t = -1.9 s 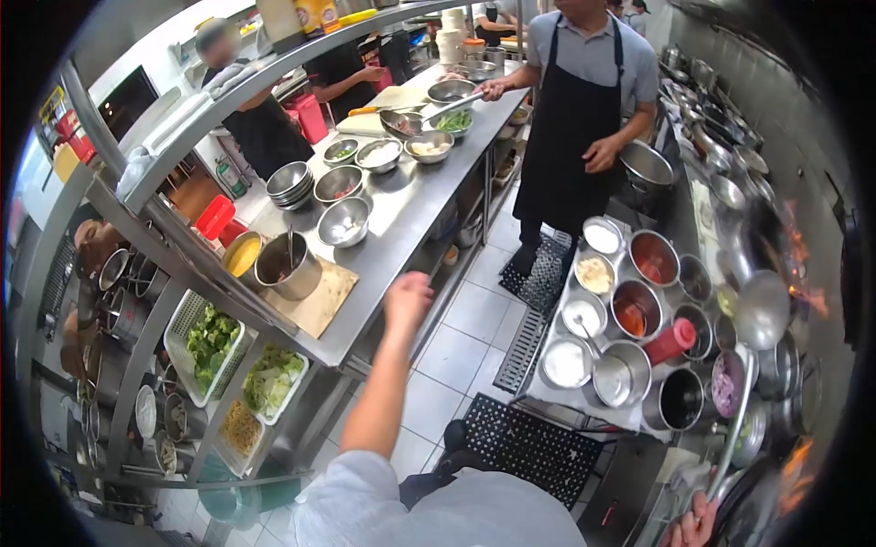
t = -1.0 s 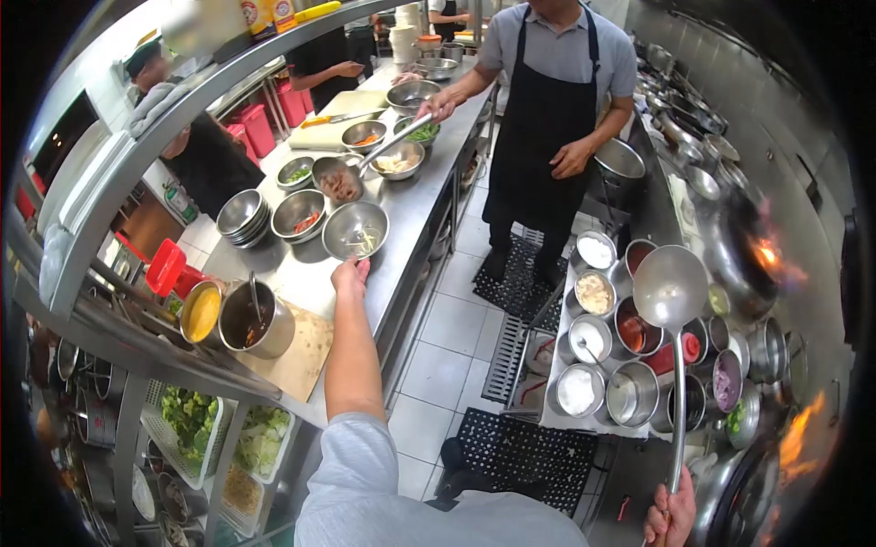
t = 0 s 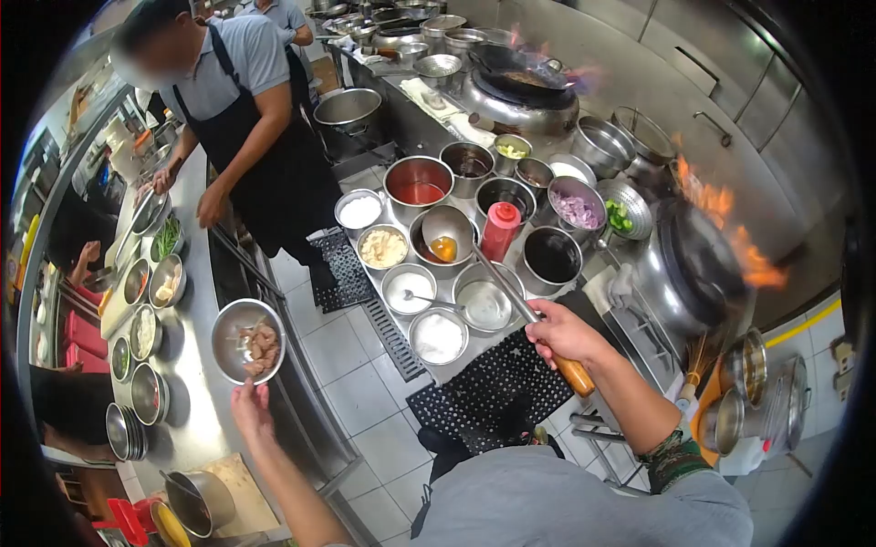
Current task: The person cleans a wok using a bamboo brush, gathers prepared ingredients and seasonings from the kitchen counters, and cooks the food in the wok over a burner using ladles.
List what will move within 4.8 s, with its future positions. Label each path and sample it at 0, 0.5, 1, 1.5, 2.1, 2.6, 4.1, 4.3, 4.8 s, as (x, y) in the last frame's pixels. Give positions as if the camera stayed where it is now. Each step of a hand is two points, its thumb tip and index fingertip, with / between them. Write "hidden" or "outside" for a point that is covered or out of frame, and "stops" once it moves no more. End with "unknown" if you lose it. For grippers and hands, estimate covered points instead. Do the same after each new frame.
long steel ladle with wooden handle: (493, 276) (623, 208) (754, 275) (742, 286) (752, 438) (748, 432) (662, 229) (584, 230) (564, 232)
small steel ingredient bowl: (248, 341) (553, 178) (733, 226) (740, 235) (741, 233) (743, 240) (315, 339) (244, 433) (207, 442)
meat pieces with ginger strips: (259, 347) (507, 196) (688, 222) (696, 261) stops
left hand: (246, 379)/(247, 385) (488, 205)/(483, 211) (692, 224)/(689, 224) (709, 229)/(709, 224) (704, 229)/(701, 231) (701, 233)/(698, 234) (320, 390)/(321, 386) (256, 458)/(260, 455) (218, 457)/(223, 453)
right hand: (529, 330)/(521, 311) (663, 318)/(641, 288) (750, 358)/(762, 332) (731, 350)/(740, 332) (727, 467)/(730, 470) (736, 463)/(733, 460) (701, 301)/(685, 279) (614, 295)/(603, 272) (585, 285)/(578, 265)

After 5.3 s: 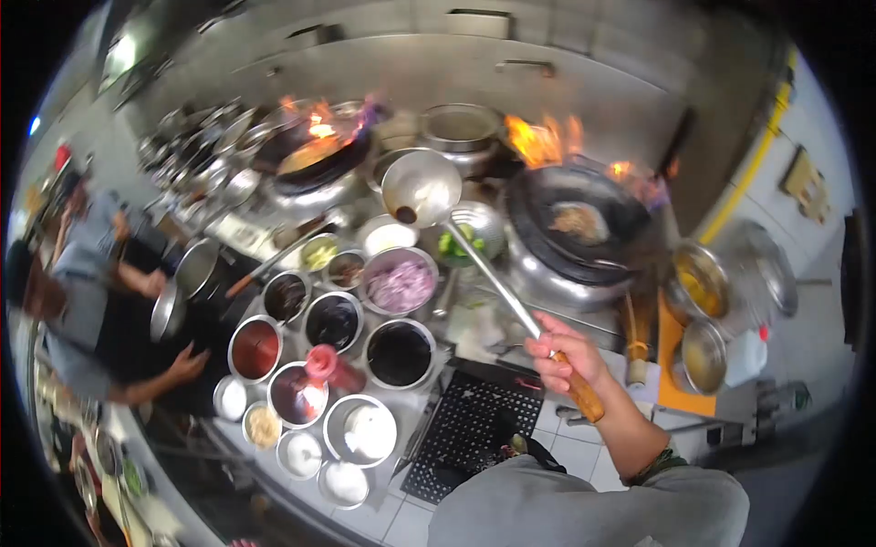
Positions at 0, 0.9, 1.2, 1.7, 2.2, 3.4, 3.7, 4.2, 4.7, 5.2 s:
long steel ladle with wooden handle: (476, 256) (617, 224) (583, 184) (375, 234) (314, 293) (628, 228) (628, 227) (515, 232) (369, 335) (342, 360)
small metal seasoning spoon: hidden hidden hidden hidden hidden (309, 458) (288, 454) (254, 446) stops
metal sauce spoon: hidden hidden (284, 300) (288, 314) (284, 335) (289, 306) (289, 306) (289, 306) hidden hidden
left hand: outside (296, 326)/(289, 328) (287, 304)/(276, 310) (285, 322)/(284, 335) (281, 345)/(289, 350) (325, 470)/(326, 459) (295, 469)/(287, 464) (242, 457)/(242, 458) (248, 447)/(249, 448) (250, 454)/(251, 454)
right hand: (548, 340)/(525, 316) (650, 281)/(647, 259) (634, 259)/(632, 236) (454, 290)/(443, 264) (364, 321)/(357, 302) (654, 278)/(653, 254) (653, 278)/(651, 256) (601, 317)/(592, 282) (480, 421)/(467, 373) (453, 439)/(441, 395)

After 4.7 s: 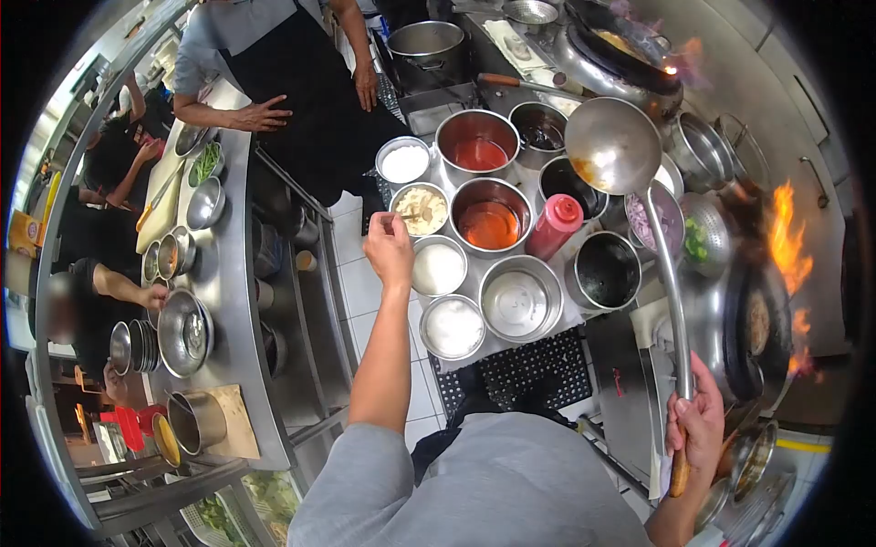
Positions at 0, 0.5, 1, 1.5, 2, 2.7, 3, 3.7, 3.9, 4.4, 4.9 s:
long steel ladle with wooden handle: (661, 246) (621, 239) (575, 242) (537, 280) (565, 304) (592, 348) (598, 347) (787, 376) (779, 373) (778, 379) (790, 385)
red squeeze bottle: (554, 226) (554, 226) (554, 226) (554, 226) (554, 226) (554, 226) (554, 226) (554, 226) (553, 225) (646, 219) (769, 305)
small metal seasoning spoon: (402, 216) (398, 221) (391, 222) (418, 270) (405, 281) (456, 344) (437, 350) hidden hidden hidden hidden
left hand: (398, 216)/(395, 218) (387, 223)/(386, 224) (369, 230)/(369, 229) (410, 273)/(408, 274) (377, 286)/(380, 287) (433, 338)/(431, 337) (398, 347)/(398, 346) (562, 257)/(524, 211) (573, 234)/(533, 202) (656, 234)/(634, 172) (772, 323)/(785, 294)
right hand: (681, 403)/(691, 354) (655, 399)/(664, 351) (629, 392)/(631, 341) (599, 399)/(592, 356) (624, 426)/(617, 382) (652, 445)/(641, 408) (658, 447)/(647, 411) (762, 429)/(773, 406) (756, 417)/(770, 399) (766, 413)/(766, 409) (757, 436)/(768, 423)

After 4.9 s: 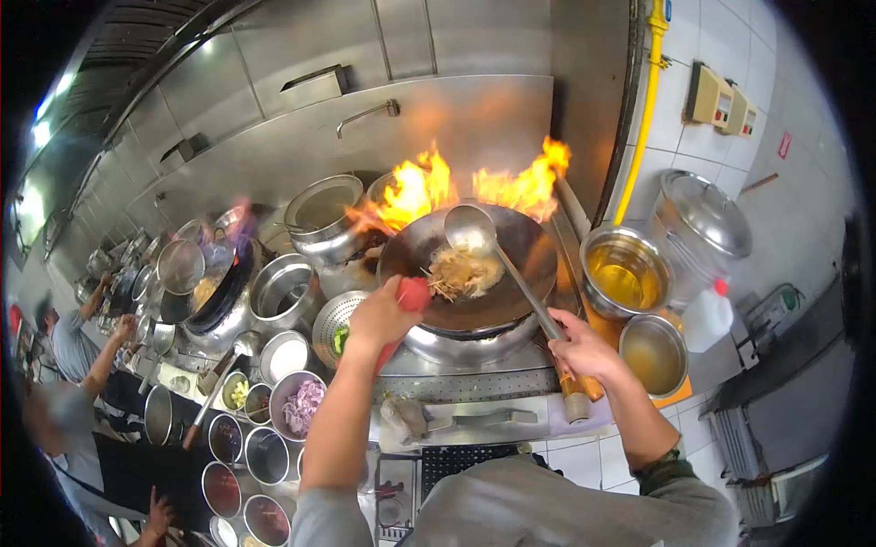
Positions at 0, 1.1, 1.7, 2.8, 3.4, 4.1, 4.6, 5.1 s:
long steel ladle with wooden handle: (515, 273) (519, 265) (366, 467) (362, 481) (356, 465) (473, 259) (498, 261) (404, 289)
red squeeze bottle: (398, 315) (359, 339) (261, 494) (286, 501) (296, 500) stops
left hand: (418, 315)/(399, 277) (369, 311)/(345, 294) (267, 485)/(236, 491) (294, 495)/(259, 505) (301, 532)/(268, 539) (263, 469)/(253, 460) (257, 397)/(259, 401) (268, 400)/(269, 402)
right hand: (556, 345)/(553, 312) (566, 317)/(559, 283) (482, 509)/(452, 479) (468, 513)/(433, 487) (472, 494)/(439, 467) (578, 328)/(555, 290) (558, 334)/(550, 298) (479, 379)/(478, 336)

